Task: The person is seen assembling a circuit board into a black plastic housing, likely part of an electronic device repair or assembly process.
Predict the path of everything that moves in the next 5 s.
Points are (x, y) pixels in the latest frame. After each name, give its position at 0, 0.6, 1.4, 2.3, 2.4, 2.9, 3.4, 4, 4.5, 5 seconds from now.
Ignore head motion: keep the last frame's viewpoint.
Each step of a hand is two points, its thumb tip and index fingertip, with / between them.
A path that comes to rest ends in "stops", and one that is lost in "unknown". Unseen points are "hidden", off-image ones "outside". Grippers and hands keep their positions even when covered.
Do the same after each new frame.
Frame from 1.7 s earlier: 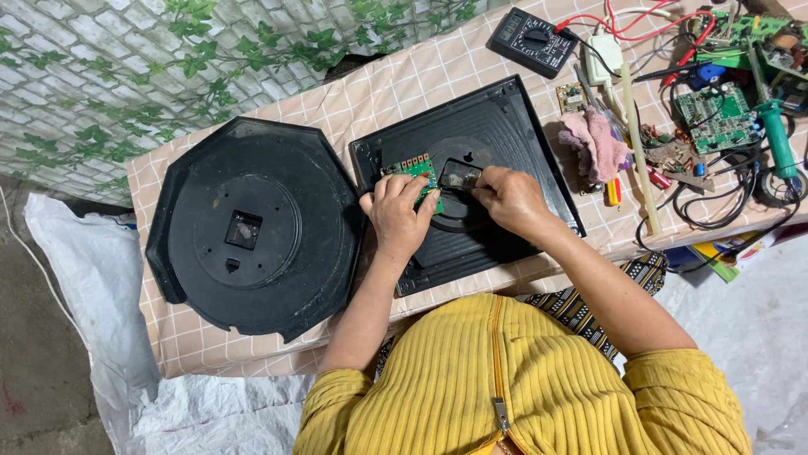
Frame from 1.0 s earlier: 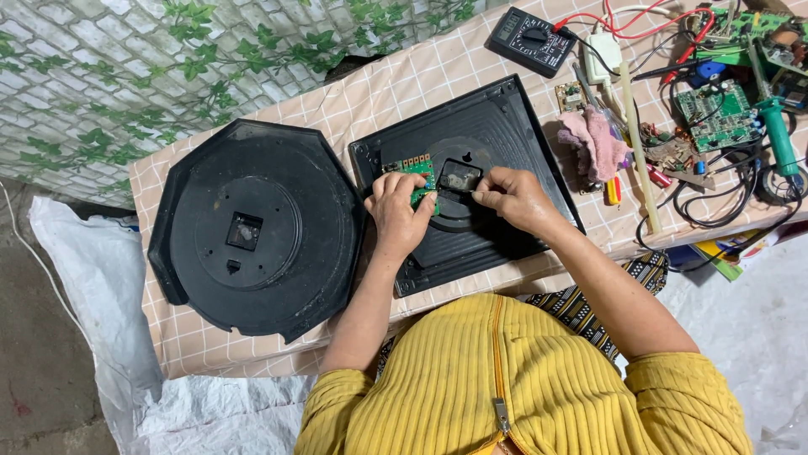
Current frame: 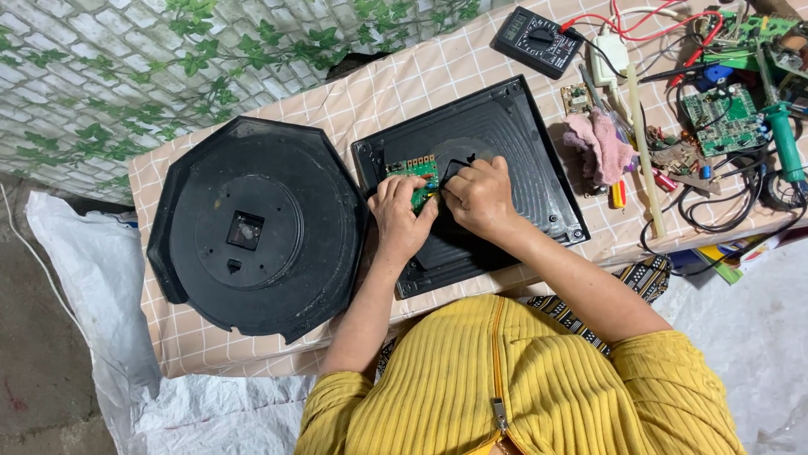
left hand: (434, 199)/(425, 184) (434, 195)/(428, 185) (437, 197)/(431, 184) (431, 185)/(433, 186) (431, 185)/(431, 185) (433, 182)/(429, 190) (436, 188)/(428, 187) (438, 188)/(424, 184) (436, 190)/(427, 186) (447, 197)/(450, 179)
right hand: (449, 186)/(453, 195) (447, 191)/(451, 196) (443, 192)/(452, 198) (445, 189)/(450, 189) (447, 186)/(451, 188) (449, 184)/(452, 185) (449, 183)/(452, 185) (448, 182)/(452, 182) (474, 193)/(477, 186) (476, 204)/(479, 191)

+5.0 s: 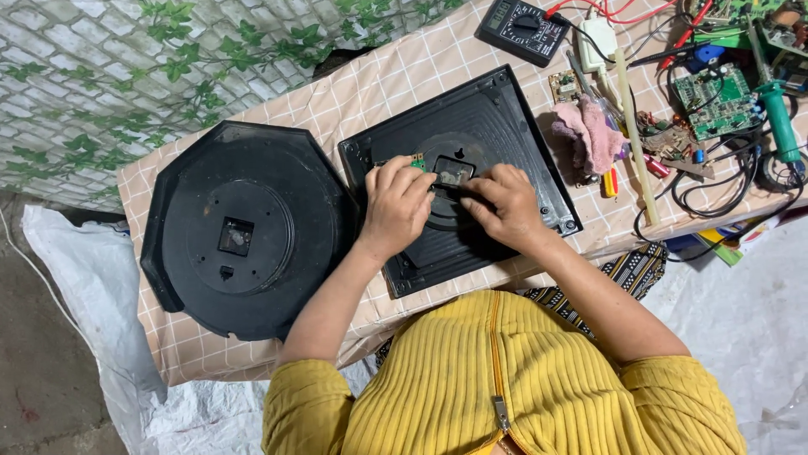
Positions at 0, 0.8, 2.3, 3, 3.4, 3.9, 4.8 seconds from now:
left hand: (433, 193)/(435, 175) (427, 198)/(424, 176) (409, 191)/(413, 187) (406, 190)/(411, 188) (408, 194)/(411, 191) stops
right hand: (463, 199)/(466, 186) (459, 198)/(462, 196) (450, 208)/(460, 199) (454, 203)/(465, 199) (454, 198)/(465, 197) (458, 196)/(453, 194) (430, 186)/(433, 187)

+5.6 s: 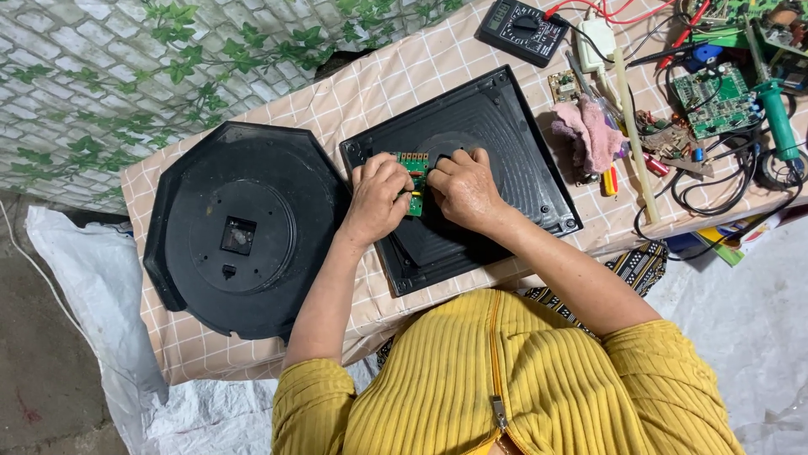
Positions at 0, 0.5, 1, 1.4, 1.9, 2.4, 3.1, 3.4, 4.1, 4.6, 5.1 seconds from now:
small green circuit board: (403, 183) (401, 183) (402, 184) (402, 186) (401, 185) (401, 187) (399, 193) (397, 192) (397, 195) stops
right hand: (431, 184)/(437, 186) (429, 185)/(439, 187) (428, 186)/(436, 186) (430, 187)/(437, 187) (429, 185)/(437, 186) (433, 186)/(438, 187) (431, 191)/(440, 190) (432, 190)/(441, 190) (433, 192)/(444, 197) (433, 207)/(430, 189) (430, 214)/(425, 189)

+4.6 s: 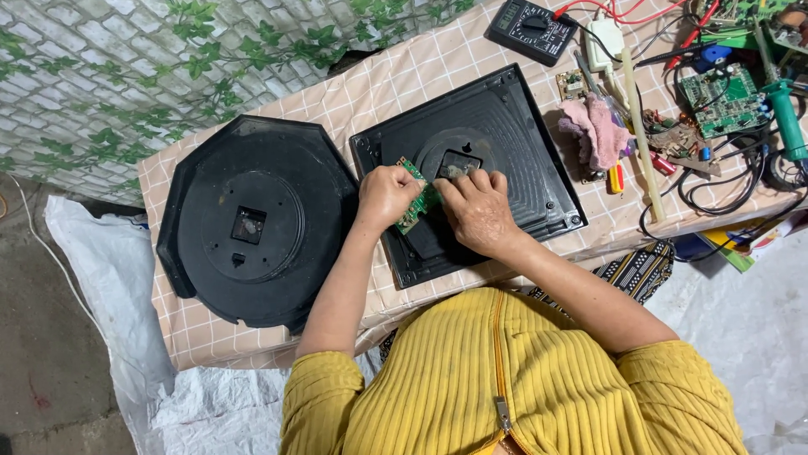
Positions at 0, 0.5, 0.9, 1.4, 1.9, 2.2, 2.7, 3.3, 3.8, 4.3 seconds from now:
left hand: (419, 184)/(417, 191) (411, 187)/(415, 193) (413, 200)/(418, 193) (413, 198)/(417, 191) (412, 201)/(415, 189) (410, 200)/(413, 188) (411, 199)/(412, 196) stops

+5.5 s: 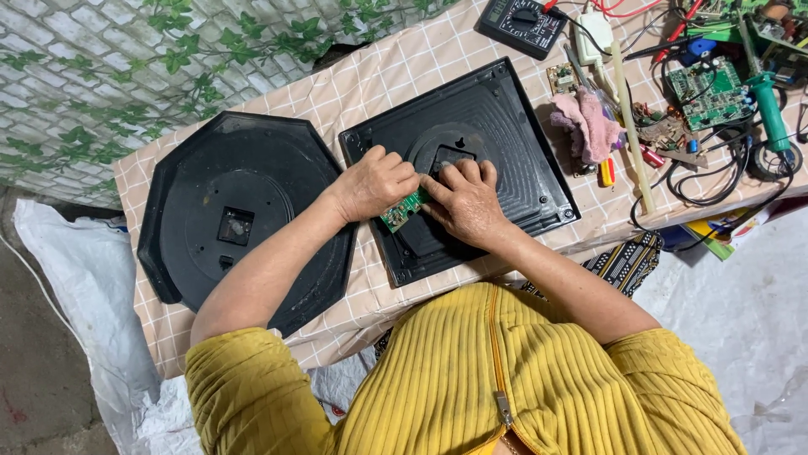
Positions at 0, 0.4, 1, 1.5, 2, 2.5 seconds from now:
right hand: (423, 207)/(421, 178) (422, 205)/(420, 177) (422, 204)/(418, 176) (420, 203)/(416, 176) (452, 200)/(459, 170) (446, 208)/(458, 188)

